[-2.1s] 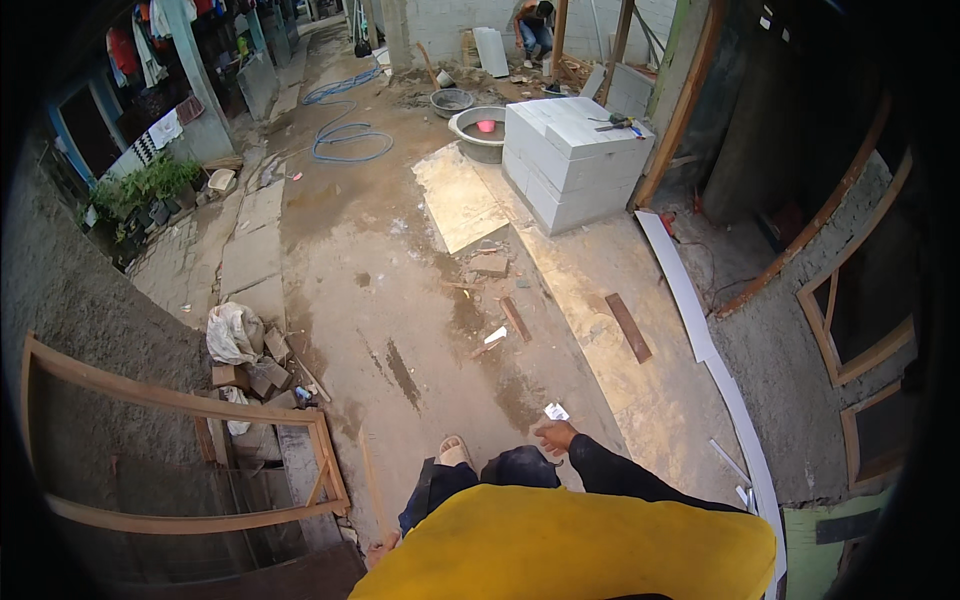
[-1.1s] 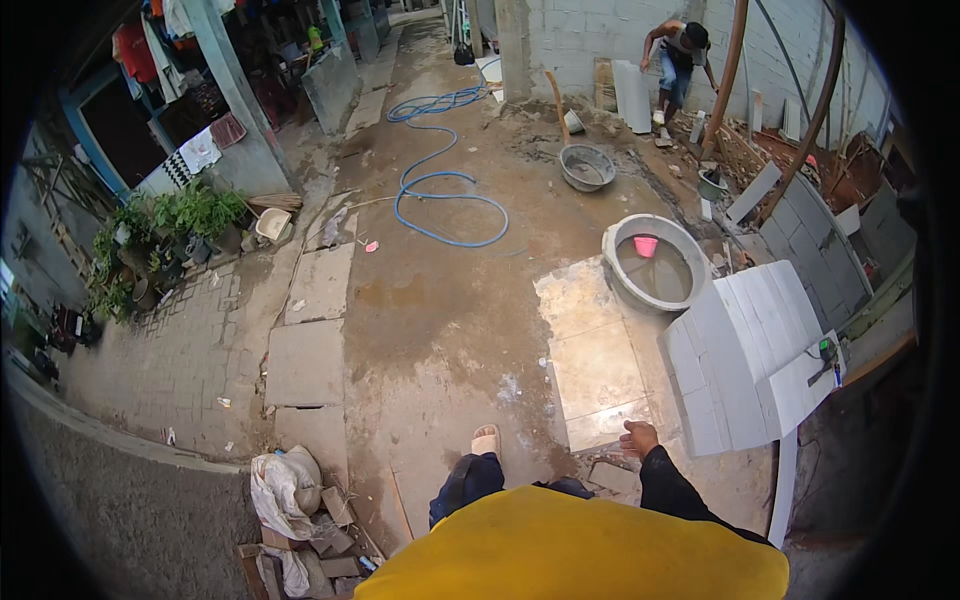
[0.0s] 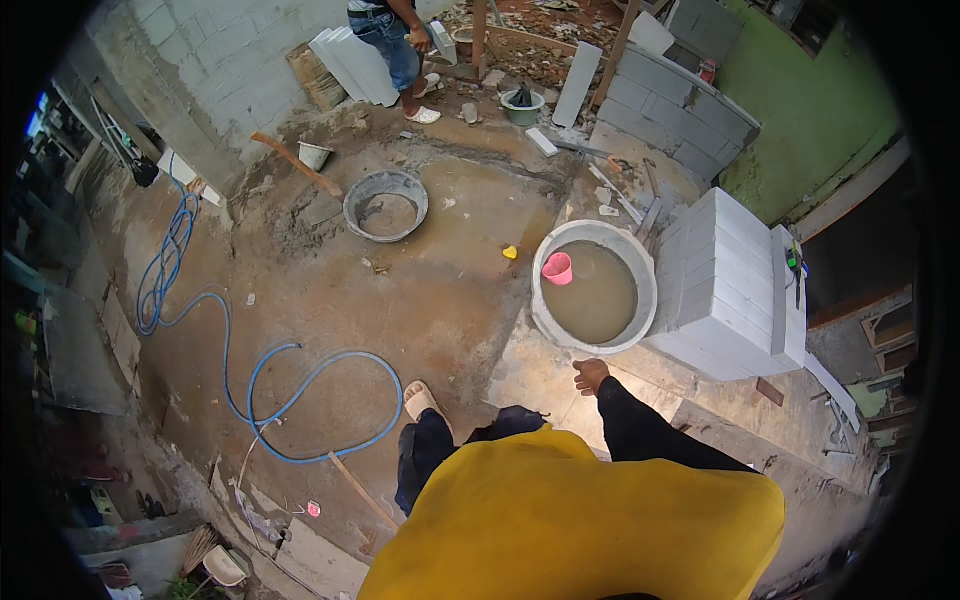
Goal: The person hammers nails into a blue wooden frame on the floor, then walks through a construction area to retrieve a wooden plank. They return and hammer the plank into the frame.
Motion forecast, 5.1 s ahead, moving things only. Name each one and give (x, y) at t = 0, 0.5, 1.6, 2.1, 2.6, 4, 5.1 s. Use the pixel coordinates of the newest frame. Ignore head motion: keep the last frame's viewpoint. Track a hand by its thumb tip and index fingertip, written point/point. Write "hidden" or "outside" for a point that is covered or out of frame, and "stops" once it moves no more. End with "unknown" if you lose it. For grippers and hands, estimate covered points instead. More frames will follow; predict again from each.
light wooden plank: (370, 501) (257, 298) (474, 56) (483, 29) (495, 23) outside (536, 6)
left hand: (406, 513)/(403, 526) (265, 314)/(273, 326) (472, 56)/(474, 67) (483, 28)/(478, 32) (493, 21)/(487, 26) outside (541, 5)/(535, 10)
right hand: (569, 365)/(568, 371) (539, 346)/(540, 356) (590, 69)/(590, 78) (535, 66)/(535, 71) (535, 19)/(536, 26) (604, 32)/(603, 37) (620, 18)/(619, 23)

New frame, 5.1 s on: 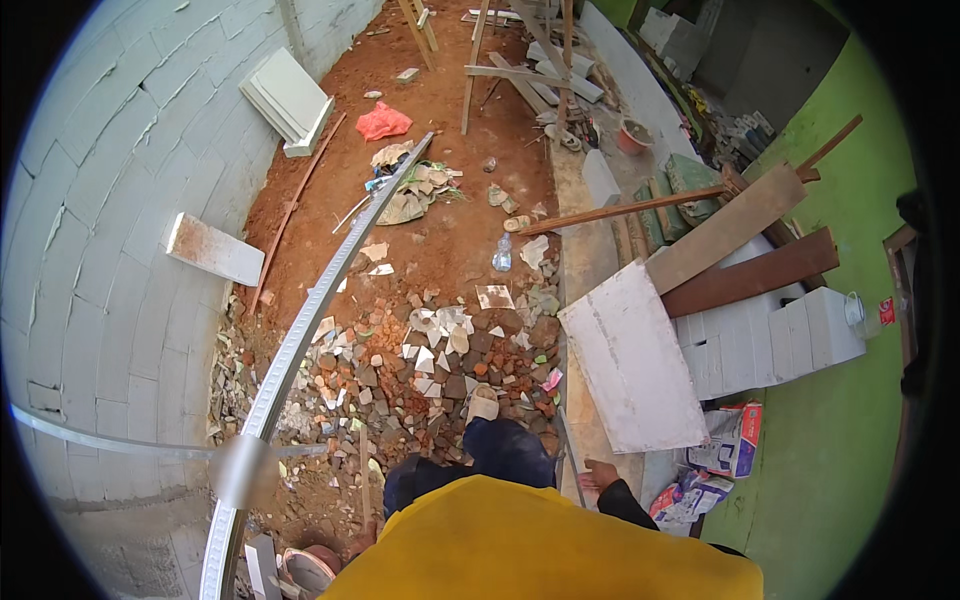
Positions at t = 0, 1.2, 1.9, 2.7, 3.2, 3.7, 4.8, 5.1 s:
light wooden plank: (366, 495) (425, 226) (376, 63) outside outside outside outside outside
left hand: (380, 522)/(373, 520) (420, 219)/(408, 234) (371, 53)/(373, 65) outside/(416, 3) outside outside outside outside
right hand: (586, 461)/(583, 465) (488, 126)/(491, 127) (437, 55)/(441, 64) (463, 22)/(468, 27) (481, 6)/(484, 11) (491, 7)/(490, 9) outside outside

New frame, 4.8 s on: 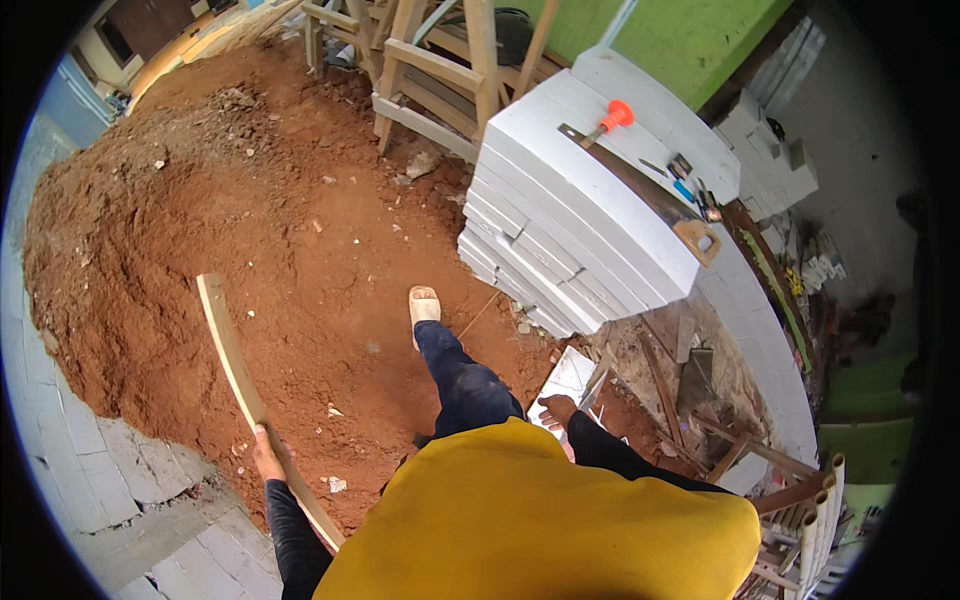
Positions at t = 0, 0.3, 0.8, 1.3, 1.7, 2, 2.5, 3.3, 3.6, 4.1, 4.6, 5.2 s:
light wooden plank: (252, 412) (277, 339) (241, 206) (201, 69) (213, 28) (249, 4) outside outside outside outside outside outside
left hand: (256, 426)/(278, 437) (275, 347)/(299, 370) (243, 209)/(249, 237) (219, 56)/(205, 73) (219, 22)/(209, 33) (221, 8)/(214, 10) (229, 20)/(226, 23) (240, 25)/(239, 30) outside outside (256, 7)/(255, 10) outside
right hand: (538, 399)/(536, 406) (486, 256)/(486, 263) (338, 110)/(345, 116) (226, 34)/(228, 33) (231, 18)/(228, 26) outside outside outside outside outside outside outside

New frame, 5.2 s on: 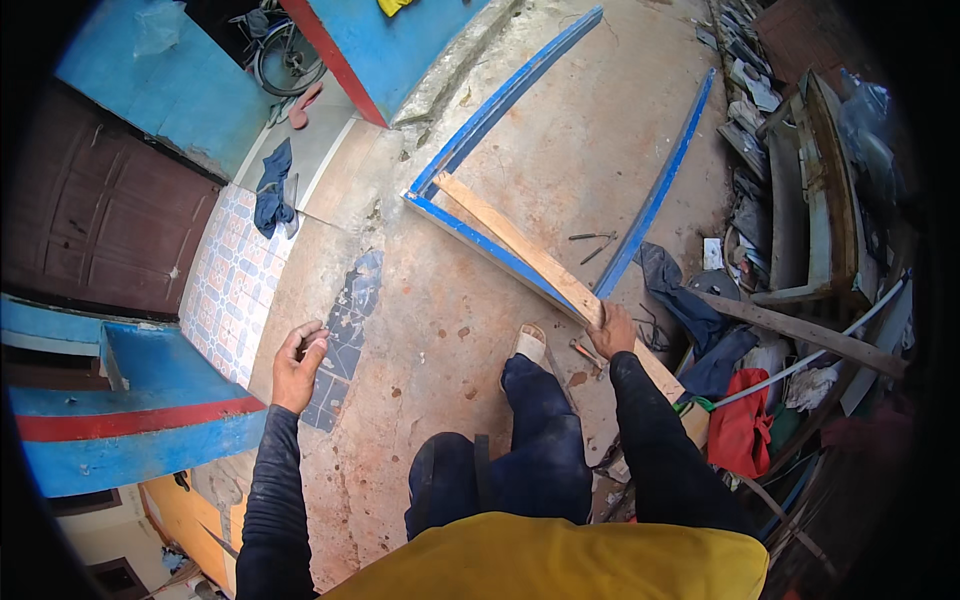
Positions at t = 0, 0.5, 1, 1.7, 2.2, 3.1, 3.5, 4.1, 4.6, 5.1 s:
light wooden plank: (570, 288) (532, 234) (521, 232) (516, 220) (526, 236) (411, 245) (415, 251) (451, 216) (423, 164) (501, 53)
hammer with orange and black handle: (586, 357) (586, 357) (586, 357) (586, 357) (586, 357) (586, 357) (590, 364) (626, 306) (721, 326) (671, 270)
left hand: (321, 341)/(318, 323) (432, 342)/(424, 305) (437, 329)/(428, 302) (436, 342)/(427, 317) (416, 333)/(415, 306) (390, 245)/(380, 253) (403, 255)/(389, 255) (448, 229)/(428, 212) (427, 173)/(401, 181) (508, 54)/(489, 62)
right hand: (590, 327)/(605, 302) (559, 263)/(566, 248) (562, 268)/(566, 252) (554, 256)/(561, 238) (553, 263)/(558, 249) (541, 353)/(548, 363) (583, 358)/(574, 368) (604, 321)/(600, 322) (705, 327)/(702, 336) (658, 275)/(649, 284)

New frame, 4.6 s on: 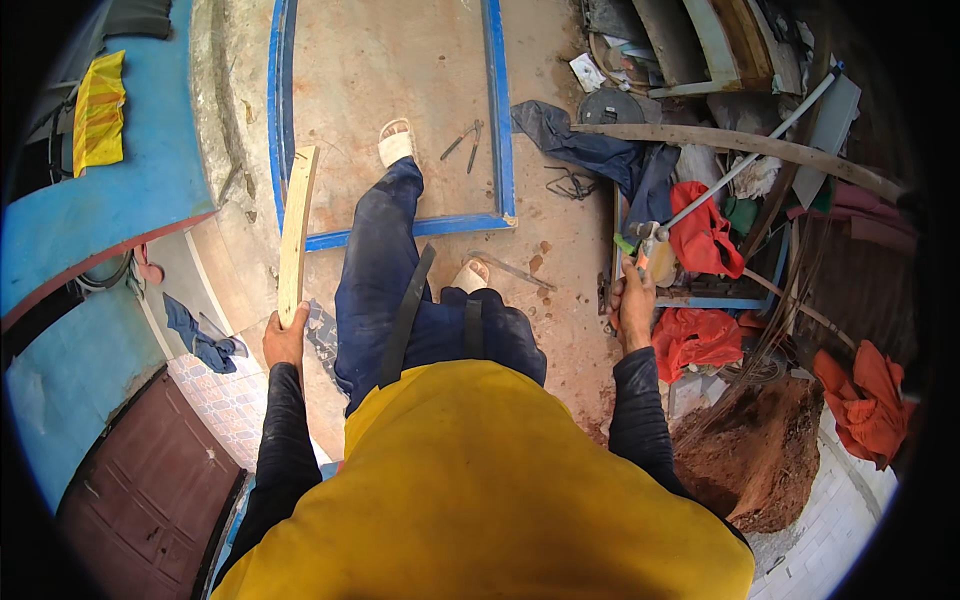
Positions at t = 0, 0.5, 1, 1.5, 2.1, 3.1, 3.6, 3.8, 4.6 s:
light wooden plank: (290, 292) (238, 107) outside outside outside outside outside stops
hammer with orange and black handle: (641, 261) (562, 187) outside outside outside outside outside outside outside
left hand: (303, 306)/(290, 317) (245, 109)/(237, 128) outside outside outside outside outside stops
right hand: (626, 263)/(626, 265) (553, 199)/(549, 207) (503, 4)/(509, 16) outside outside outside outside outside outside

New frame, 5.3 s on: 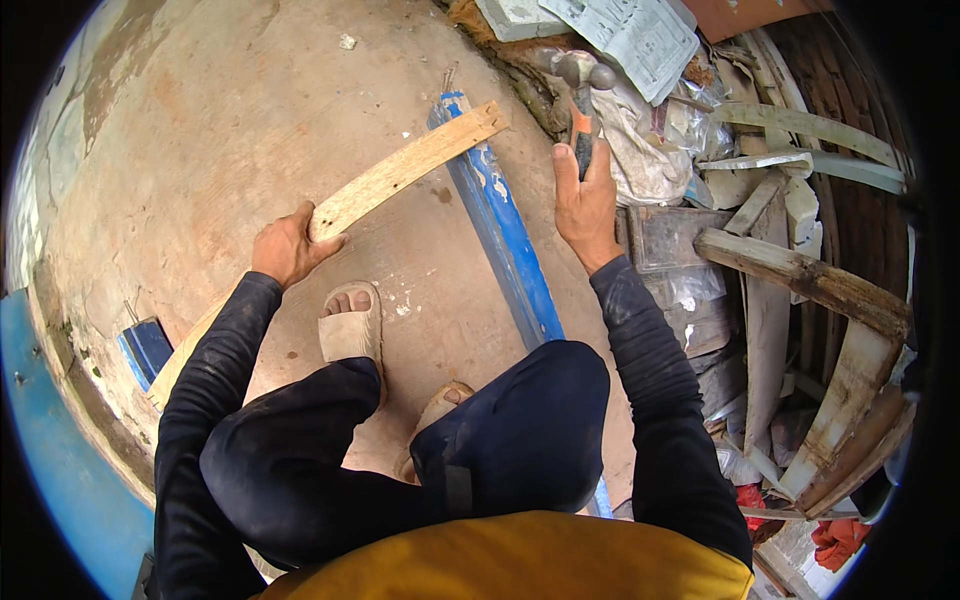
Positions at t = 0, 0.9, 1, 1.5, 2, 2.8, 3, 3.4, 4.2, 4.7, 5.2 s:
light wooden plank: (318, 225) (318, 225) (317, 225) (319, 224) (305, 237) (204, 196) (282, 228) (321, 228) stops
hammer with orange and black handle: (582, 117) (559, 105) (566, 104) (531, 124) (531, 126) (581, 179) (570, 201) (563, 203) (556, 168) (531, 143) (559, 136)
left hand: (343, 240)/(310, 225) (343, 236)/(311, 222) (343, 237)/(311, 222) (344, 235)/(312, 218) (353, 234)/(321, 212) (80, 303)/(92, 280) (180, 303)/(191, 286) (233, 293)/(242, 278) (324, 244)/(344, 180) (311, 241)/(340, 180) (319, 240)/(348, 180)
right hand: (557, 148)/(571, 146) (544, 144)/(561, 143) (543, 133)/(559, 138) (526, 152)/(547, 154) (530, 152)/(551, 154) (556, 214)/(558, 227) (547, 229)/(548, 242) (545, 231)/(545, 244) (545, 203)/(554, 210) (520, 174)/(538, 175) (541, 160)/(551, 168)

